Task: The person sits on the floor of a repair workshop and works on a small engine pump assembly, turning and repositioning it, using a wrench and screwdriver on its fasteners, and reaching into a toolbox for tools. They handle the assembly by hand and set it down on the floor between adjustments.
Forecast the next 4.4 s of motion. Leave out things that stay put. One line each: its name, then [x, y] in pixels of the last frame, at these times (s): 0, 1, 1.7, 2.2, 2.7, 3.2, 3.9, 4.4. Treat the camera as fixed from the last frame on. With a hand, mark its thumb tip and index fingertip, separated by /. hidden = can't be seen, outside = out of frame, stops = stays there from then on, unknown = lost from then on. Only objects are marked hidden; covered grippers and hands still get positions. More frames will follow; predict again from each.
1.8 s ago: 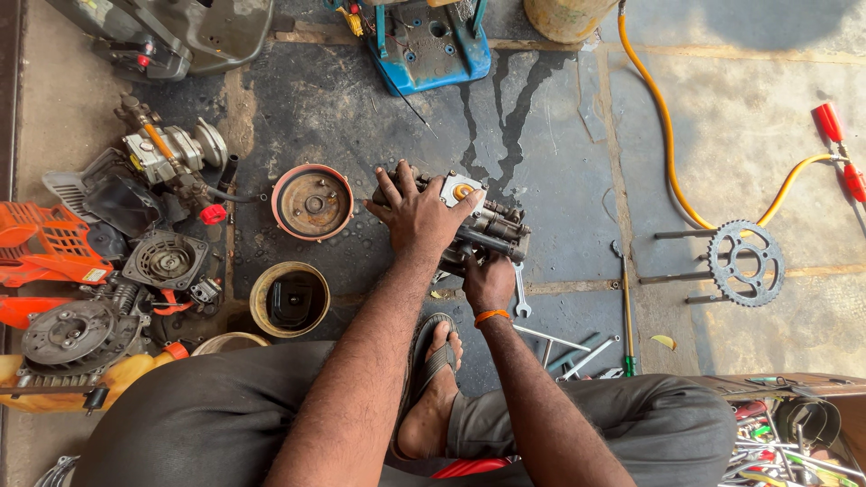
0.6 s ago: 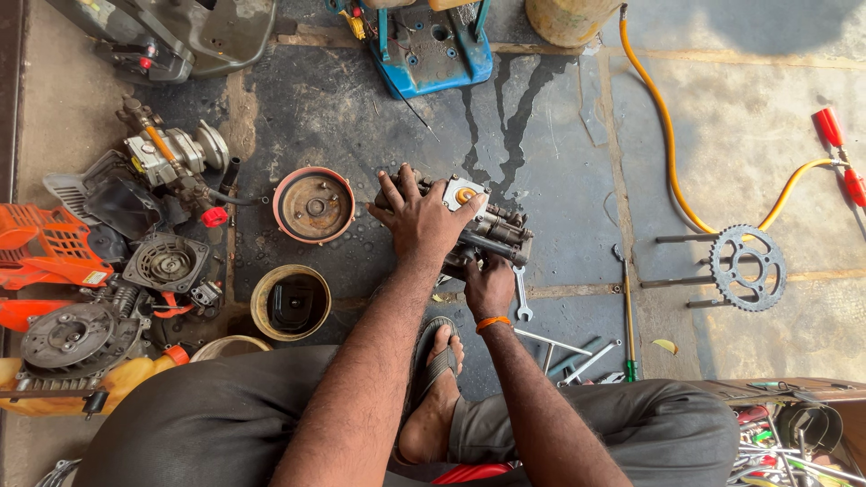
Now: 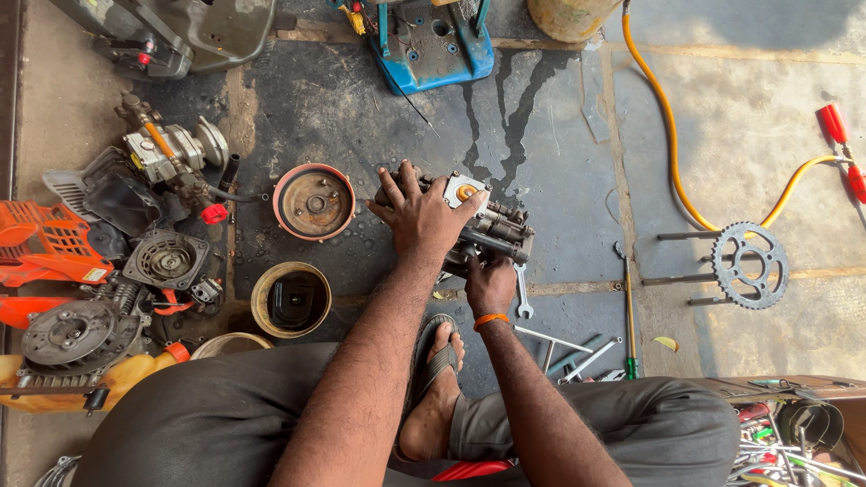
left hand: [482, 203]/[441, 182] [480, 202]/[440, 184] [481, 203]/[440, 182] [481, 202]/[441, 182] [481, 202]/[440, 183] [481, 201]/[440, 182] [488, 205]/[433, 160] [430, 274]/[403, 269]
right hand: [473, 257]/[486, 255] [469, 257]/[478, 260] [472, 258]/[479, 253] [472, 260]/[482, 254] [473, 258]/[484, 258] [472, 256]/[481, 260] [476, 252]/[489, 243] [474, 240]/[495, 230]

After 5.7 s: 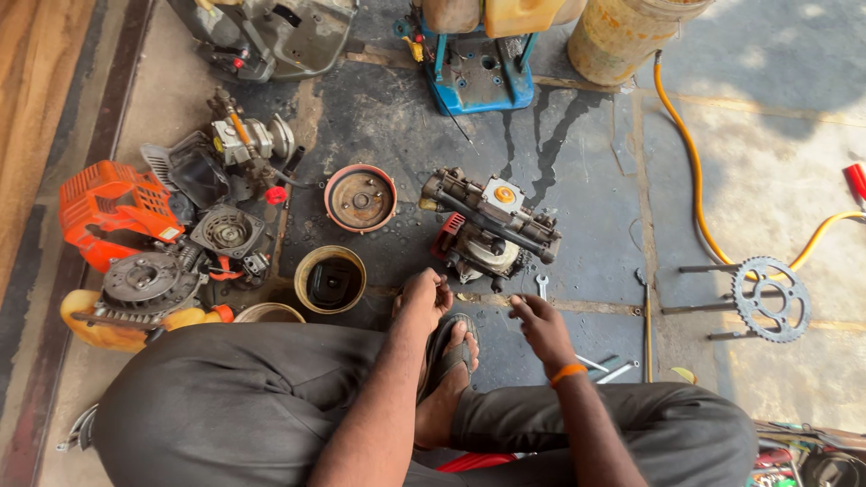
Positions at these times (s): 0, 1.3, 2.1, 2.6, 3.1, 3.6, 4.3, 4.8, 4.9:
small engine pump assembly: [490, 225] [488, 216] [482, 221] [468, 231] [483, 245] stops
left hand: [437, 262]/[438, 267] [510, 209]/[461, 190] [464, 257]/[442, 188] [454, 265]/[421, 208] [466, 282]/[439, 215] stops
right hand: [514, 297]/[511, 297] [520, 253]/[529, 260] [494, 320]/[490, 310] [456, 294]/[447, 289] [457, 299]/[446, 282] [456, 287]/[439, 283] [452, 287]/[435, 287] [470, 289]/[459, 296] [504, 284]/[495, 294]

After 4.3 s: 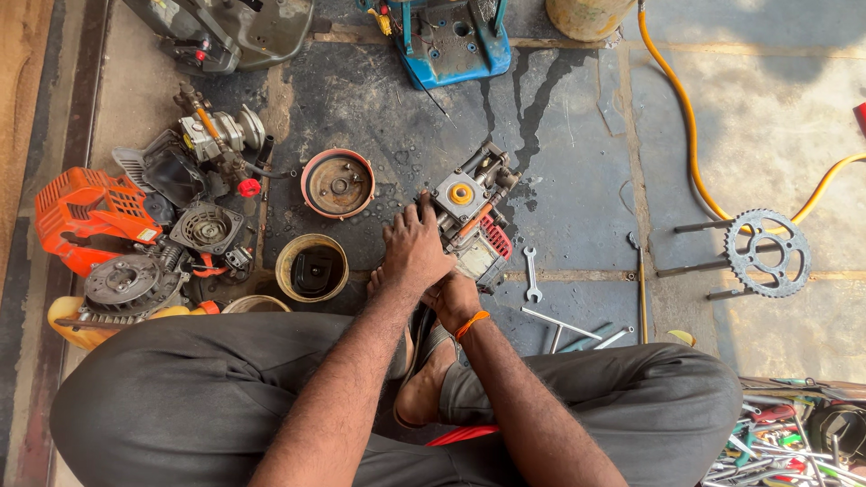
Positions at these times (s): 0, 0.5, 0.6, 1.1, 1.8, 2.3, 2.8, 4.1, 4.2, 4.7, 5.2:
right hand: [442, 265]/[425, 266] [459, 265]/[450, 274] [495, 258]/[486, 268] [450, 279]/[447, 283] [476, 270]/[469, 281] [467, 278]/[460, 279] [441, 269]/[423, 270] [464, 259]/[473, 255] stops

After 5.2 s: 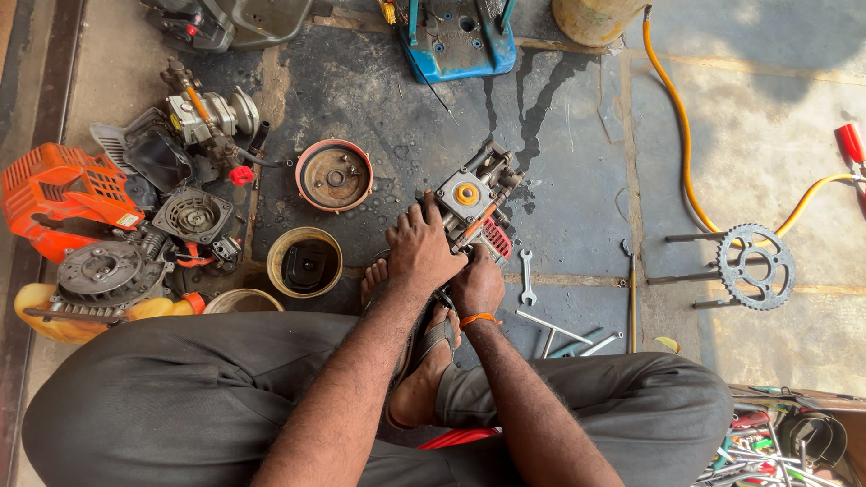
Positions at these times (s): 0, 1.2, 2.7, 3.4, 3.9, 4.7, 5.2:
left hand: [461, 258]/[423, 194] [467, 257]/[424, 194] [480, 252]/[437, 189] [463, 258]/[424, 192] stops
right hand: [459, 255]/[470, 253] [468, 261]/[485, 247] [542, 201]/[525, 211] [458, 257]/[466, 251] stops

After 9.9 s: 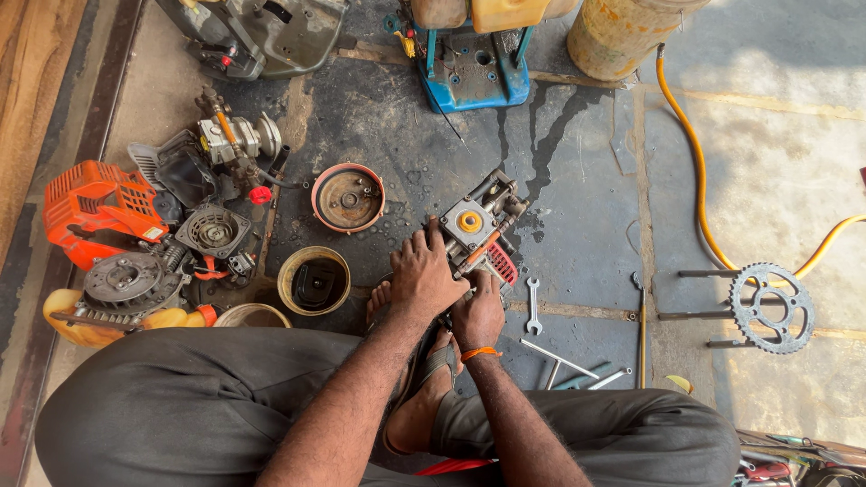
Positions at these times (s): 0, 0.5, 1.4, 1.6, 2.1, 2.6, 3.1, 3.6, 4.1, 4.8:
left hand: [463, 284]/[427, 219] [464, 284]/[427, 218] [462, 284]/[427, 218] [461, 284]/[425, 218] [461, 285]/[426, 220] [461, 285]/[425, 219] [460, 284]/[425, 219] [464, 285]/[428, 220] [473, 285]/[436, 219] [481, 280]/[444, 216]
right hand: [458, 285]/[470, 278] [459, 288]/[474, 280] [462, 287]/[470, 279] [461, 286]/[468, 281] [460, 287]/[469, 281] [457, 288]/[467, 278] [460, 288]/[468, 279] [463, 287]/[470, 279] [500, 249]/[511, 249] [543, 252]/[550, 250]

